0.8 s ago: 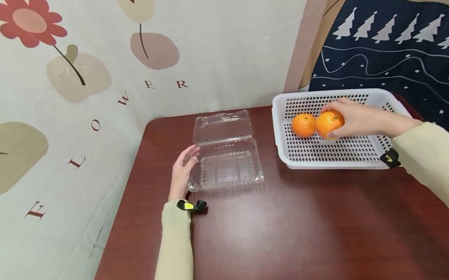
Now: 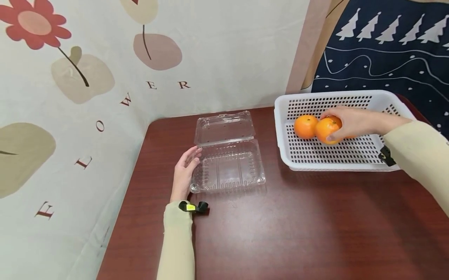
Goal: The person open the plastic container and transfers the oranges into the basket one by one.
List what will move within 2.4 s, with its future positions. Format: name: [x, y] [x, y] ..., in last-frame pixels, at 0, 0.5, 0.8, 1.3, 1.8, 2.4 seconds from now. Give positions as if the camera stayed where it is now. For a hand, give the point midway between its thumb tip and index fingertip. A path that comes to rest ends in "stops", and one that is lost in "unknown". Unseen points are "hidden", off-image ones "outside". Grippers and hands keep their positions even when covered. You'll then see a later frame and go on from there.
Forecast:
orange: [329, 131] [329, 134] [330, 136] [327, 139] stops
right hand: [319, 130] [319, 134] [319, 135] [316, 138] stops

